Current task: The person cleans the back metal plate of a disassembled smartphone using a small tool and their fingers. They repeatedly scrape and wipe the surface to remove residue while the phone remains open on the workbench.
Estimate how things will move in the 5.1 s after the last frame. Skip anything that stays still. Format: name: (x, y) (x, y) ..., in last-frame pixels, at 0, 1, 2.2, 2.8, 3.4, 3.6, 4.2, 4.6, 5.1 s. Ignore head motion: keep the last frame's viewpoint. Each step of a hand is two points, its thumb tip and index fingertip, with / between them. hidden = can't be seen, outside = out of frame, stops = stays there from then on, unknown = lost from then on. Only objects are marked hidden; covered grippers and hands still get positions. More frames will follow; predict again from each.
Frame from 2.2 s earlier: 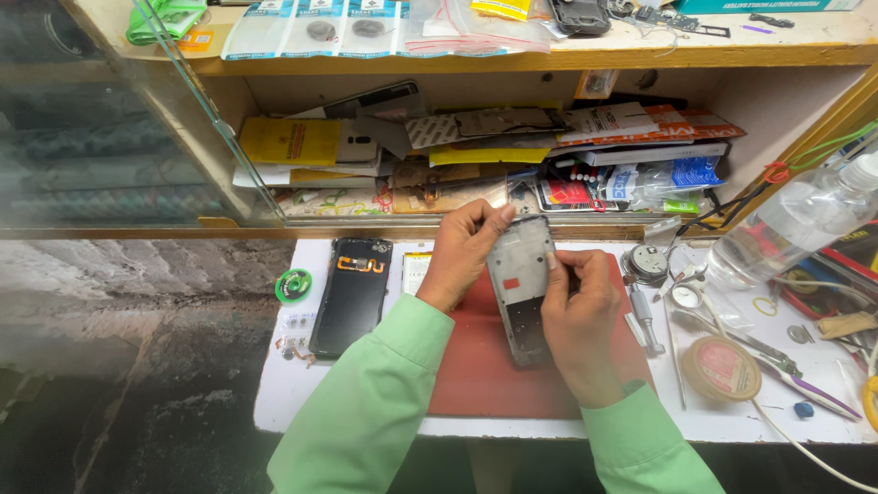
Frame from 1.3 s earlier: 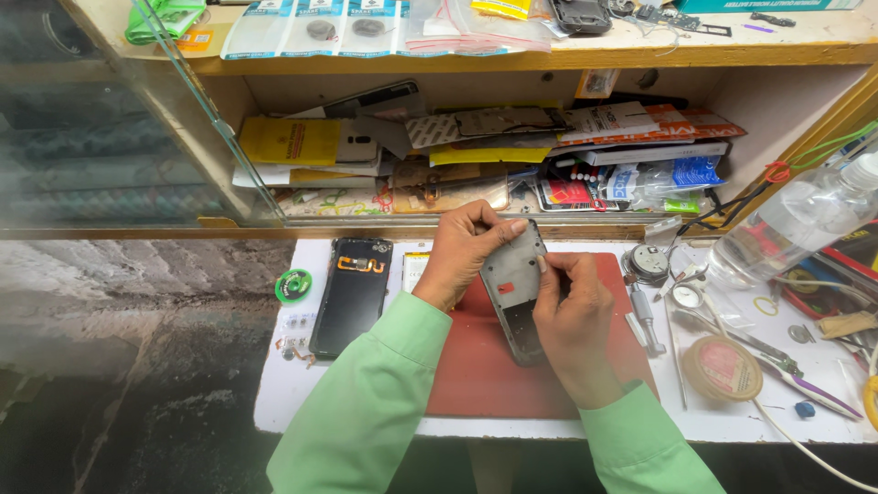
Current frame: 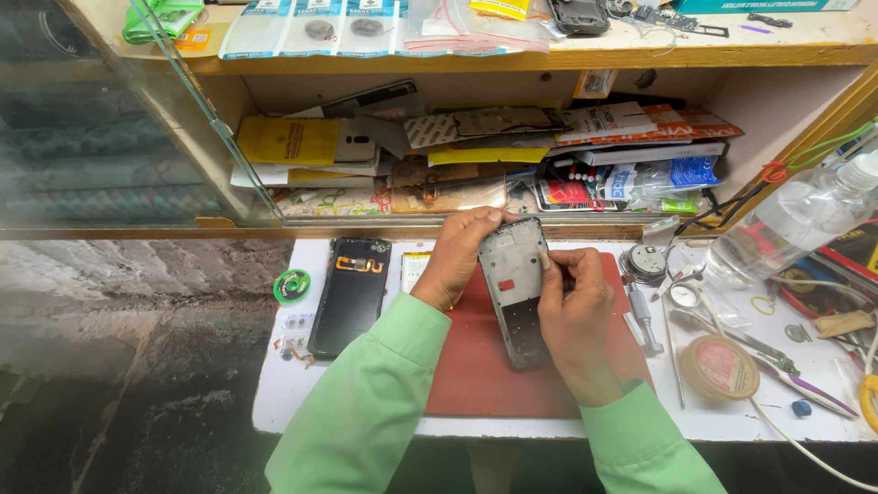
left hand: (498, 214)/(519, 225) (446, 197)/(531, 219) (436, 202)/(521, 221) stops
right hand: (547, 258)/(553, 260) (547, 253)/(554, 252) (500, 244)/(504, 238) (506, 243)/(507, 239) (484, 265)/(484, 258) (487, 260)/(490, 252) (485, 262)/(487, 256) (485, 264)/(488, 256) (491, 258)/(494, 253)

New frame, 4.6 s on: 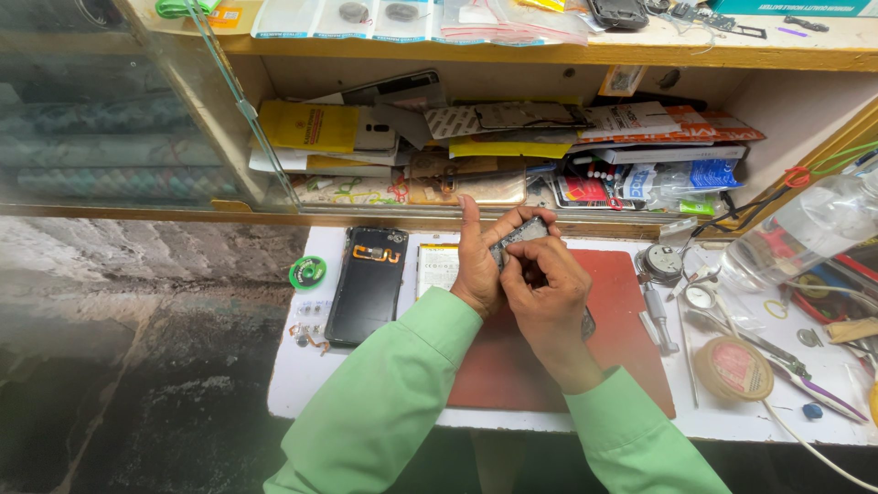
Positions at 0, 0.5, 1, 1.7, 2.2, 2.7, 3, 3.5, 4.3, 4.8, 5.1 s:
left hand: (454, 196)/(548, 217) (456, 198)/(549, 216) (457, 197)/(549, 218) (454, 195)/(548, 218) (451, 190)/(545, 206) (509, 216)/(506, 213) (513, 218)/(509, 218) (511, 226)/(499, 223) (510, 219)/(500, 221) stops
right hand: (510, 259)/(513, 251) (516, 254)/(519, 249) (506, 261)/(507, 255) (506, 259)/(507, 254) (553, 249)/(559, 248) (572, 245)/(578, 246) stops

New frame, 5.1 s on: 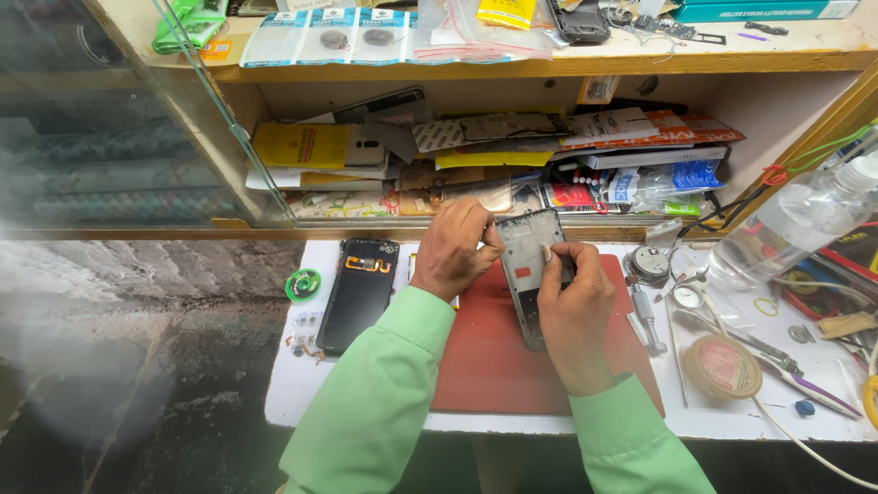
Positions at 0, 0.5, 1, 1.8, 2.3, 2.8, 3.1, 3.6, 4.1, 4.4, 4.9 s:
smartphone body with grey metal plate: (536, 276) (535, 277) (534, 277) (534, 278) (534, 278) (535, 278) (534, 277) (532, 277) (541, 285) (546, 263) (541, 332)
left hand: (493, 227)/(485, 227) (486, 226)/(480, 224) (484, 212)/(480, 218) (497, 228)/(494, 226) (496, 228)/(497, 218) (499, 224)/(495, 222) (499, 223)/(493, 220) (478, 208)/(474, 202) (516, 254)/(523, 235) (510, 246)/(510, 223) (495, 332)/(504, 316)
right hand: (551, 252)/(559, 251) (553, 252)/(560, 252) (552, 253)/(559, 251) (548, 256)/(554, 253) (548, 255)/(555, 253) (550, 255)/(556, 253) (549, 255)/(555, 253) (548, 253)/(555, 253) (546, 256)/(547, 253) (605, 243)/(612, 245) (526, 363)/(531, 350)

